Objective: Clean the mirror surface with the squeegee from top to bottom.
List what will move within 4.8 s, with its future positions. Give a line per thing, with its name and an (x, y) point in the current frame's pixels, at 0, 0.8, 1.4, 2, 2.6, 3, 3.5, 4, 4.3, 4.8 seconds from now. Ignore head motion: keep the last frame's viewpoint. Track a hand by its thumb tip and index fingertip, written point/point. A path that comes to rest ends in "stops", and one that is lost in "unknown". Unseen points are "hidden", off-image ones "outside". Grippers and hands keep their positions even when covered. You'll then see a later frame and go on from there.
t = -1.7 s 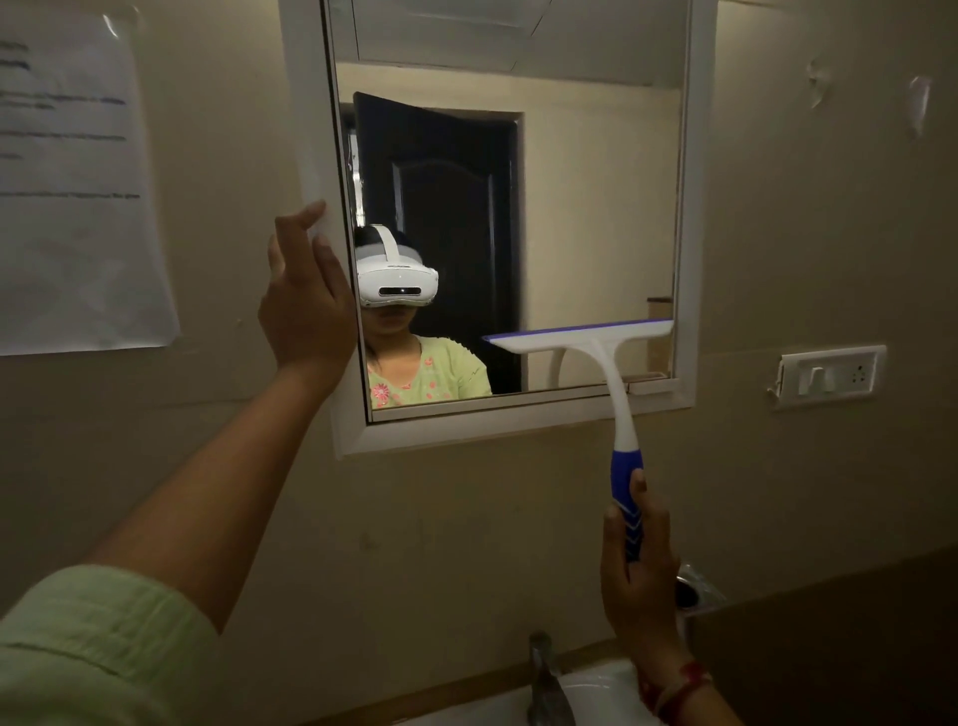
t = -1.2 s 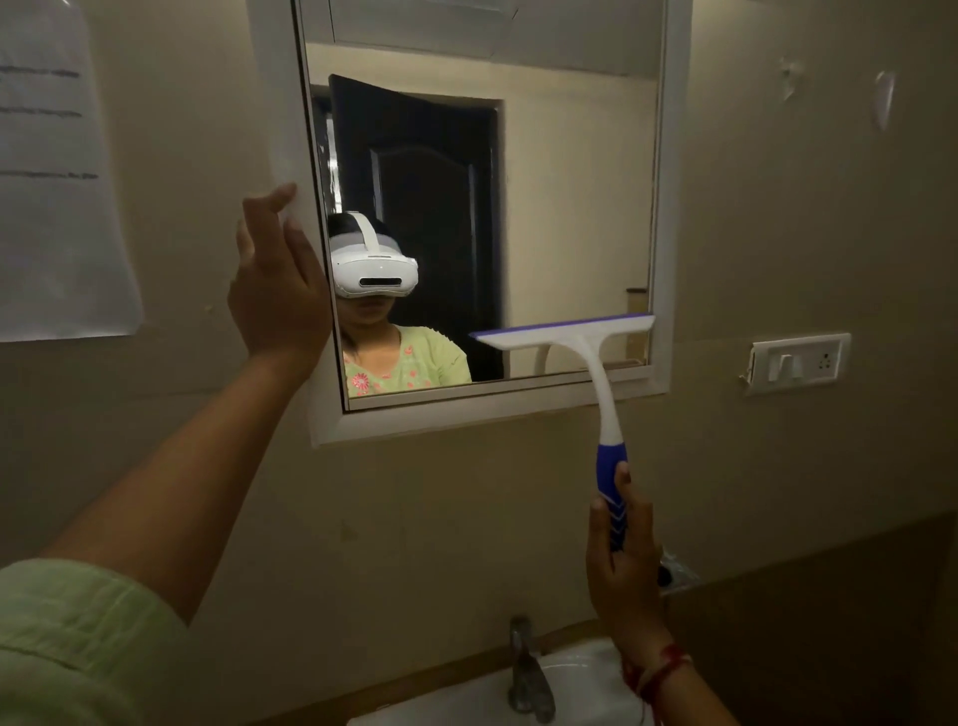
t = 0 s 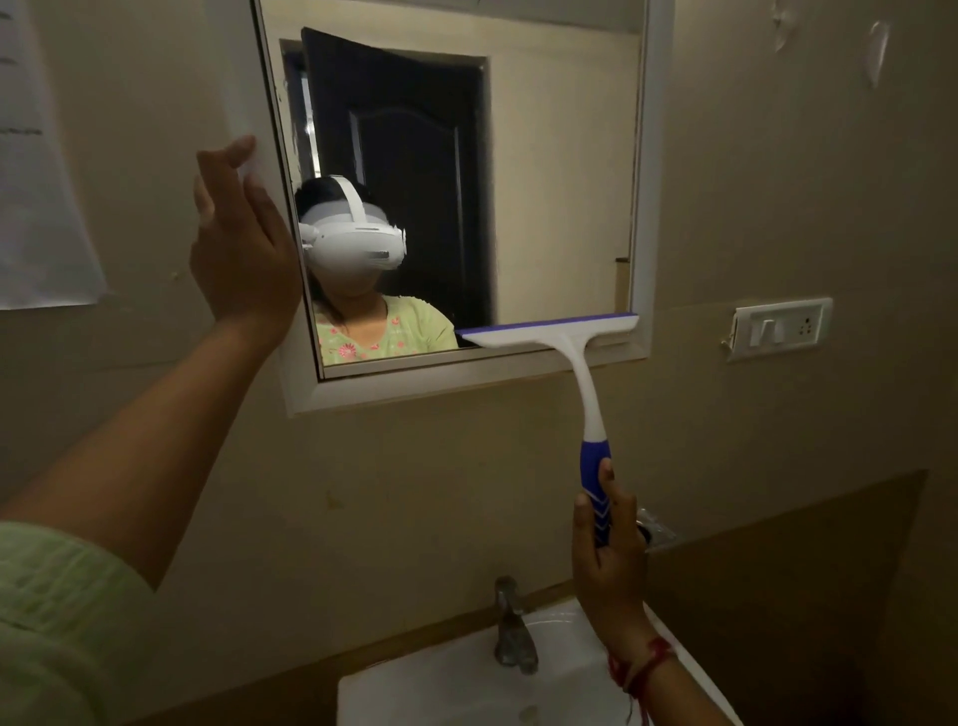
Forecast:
white squeegee with blue handle: (593, 418) (598, 426) (580, 304) outside outside outside outside outside outside outside
right hand: (580, 503)/(600, 454) (583, 510)/(603, 464) (583, 398)/(599, 344) (496, 120)/(508, 52) outside outside outside outside (383, 25)/outside (383, 83)/outside

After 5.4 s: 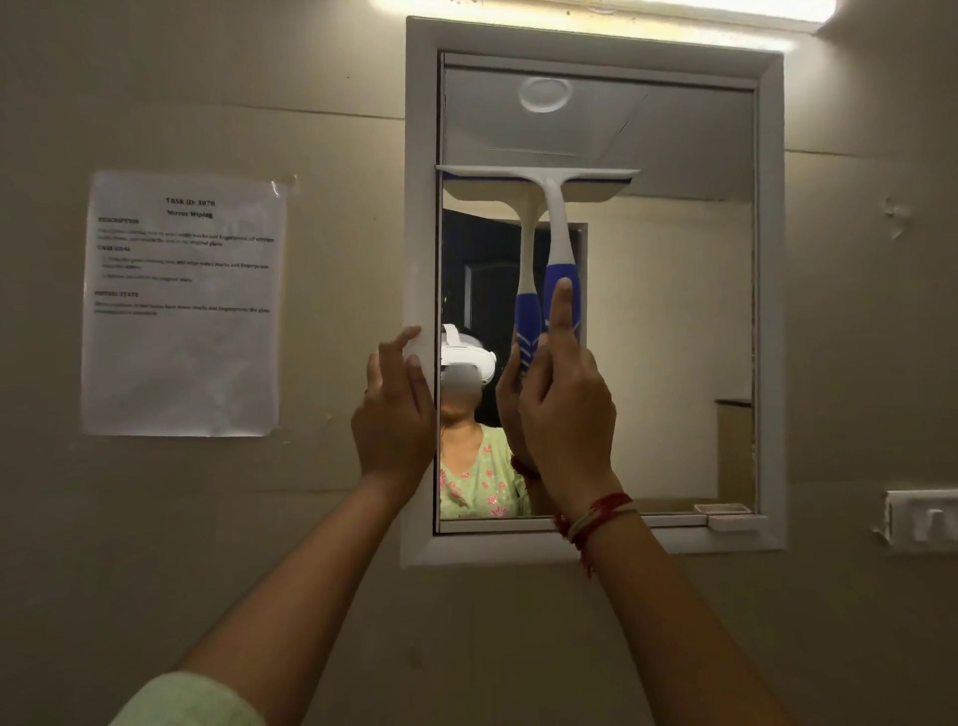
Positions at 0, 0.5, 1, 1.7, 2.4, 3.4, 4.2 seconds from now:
white squeegee with blue handle: (561, 250) (561, 301) (565, 386) (572, 481) (572, 557) (574, 640) (638, 569)
right hand: (527, 342)/(575, 284) (531, 395)/(575, 338) (536, 492)/(578, 427) (548, 599)/(589, 525) (547, 690)/(587, 600) outside/(584, 690) (633, 712)/(659, 629)

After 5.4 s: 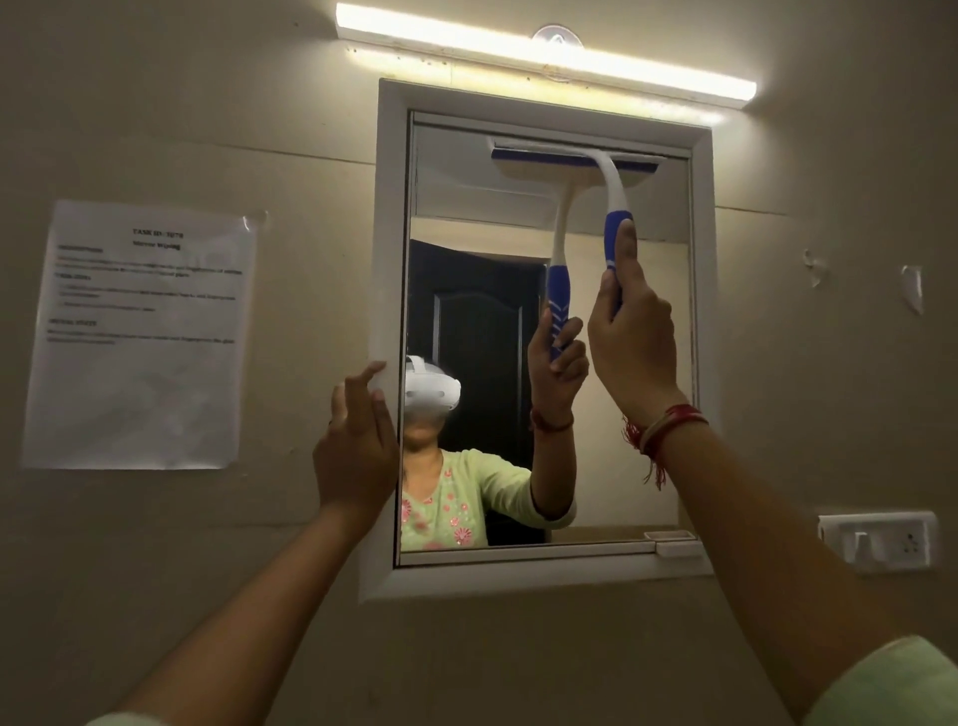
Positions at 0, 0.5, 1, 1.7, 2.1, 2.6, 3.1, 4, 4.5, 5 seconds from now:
white squeegee with blue handle: (618, 205) (622, 292) (627, 373) (621, 501) (627, 559) (630, 627) (630, 667) (683, 212) (673, 201) (678, 254)
right hand: (603, 270)/(638, 217) (605, 370)/(645, 312) (610, 457)/(651, 398) (609, 613)/(639, 543) (614, 685)/(642, 603) outside/(650, 674) outside/(656, 712) (681, 280)/(707, 237) (671, 266)/(697, 221) (675, 323)/(703, 275)

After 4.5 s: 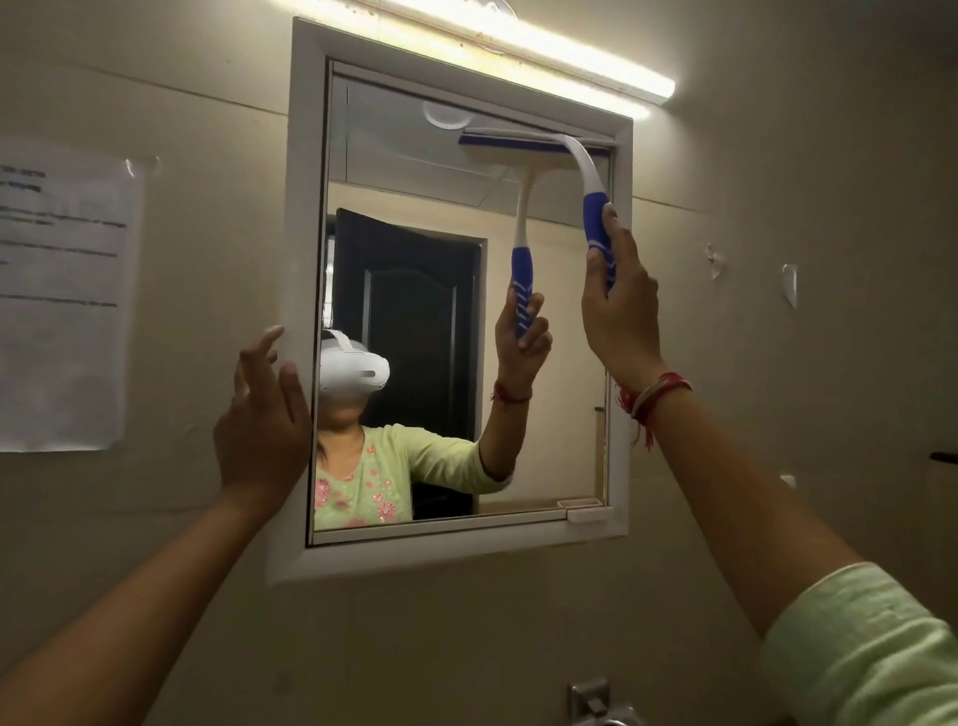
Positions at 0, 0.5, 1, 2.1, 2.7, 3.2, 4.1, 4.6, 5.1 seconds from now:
white squeegee with blue handle: (593, 184) (595, 237) (594, 313) (589, 478) (583, 566) (582, 613) (551, 498) (581, 514) (561, 618)
left hand: (288, 362)/(277, 329) (287, 361)/(282, 333) (287, 362)/(283, 334) (289, 363)/(280, 336) (285, 364)/(276, 335) (286, 361)/(274, 335) (288, 362)/(281, 335) (287, 363)/(276, 336) (225, 575)/(194, 536)
right hand: (589, 248)/(614, 206) (590, 303)/(616, 258) (586, 383)/(612, 336) (583, 575)/(604, 514) (573, 683)/(591, 610) outside/(590, 652) (563, 610)/(579, 543) (601, 633)/(607, 563) outside/(610, 660)

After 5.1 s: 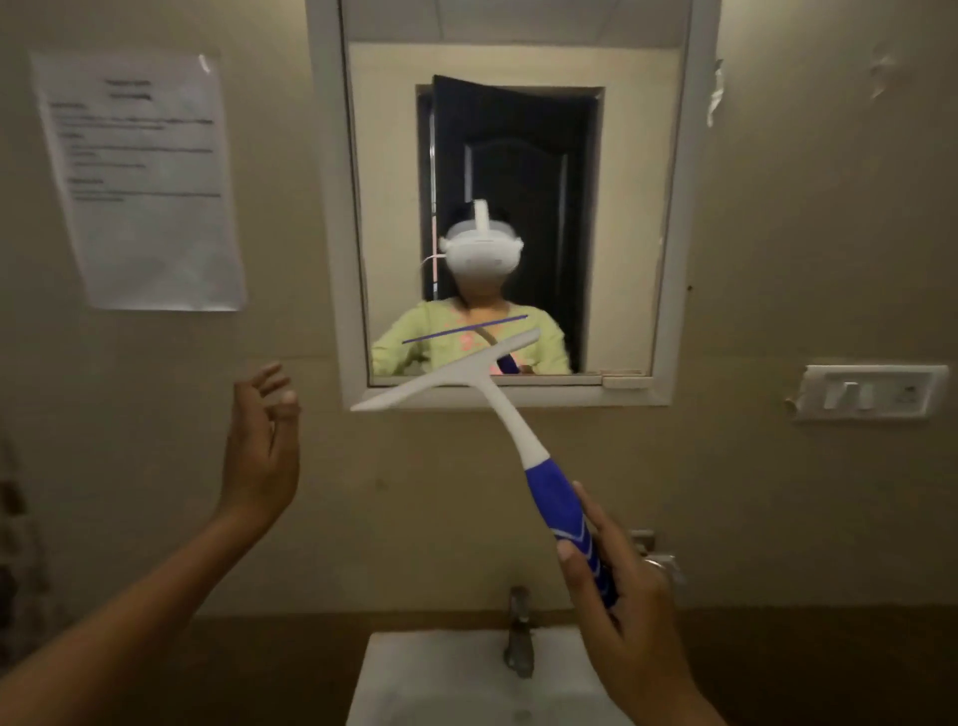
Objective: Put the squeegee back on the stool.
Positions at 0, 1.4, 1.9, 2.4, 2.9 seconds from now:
white squeegee with blue handle: (528, 446) outside outside outside outside
left hand: (290, 389)/(276, 365) outside outside outside outside
right hand: (560, 543)/(566, 482) outside outside outside outside

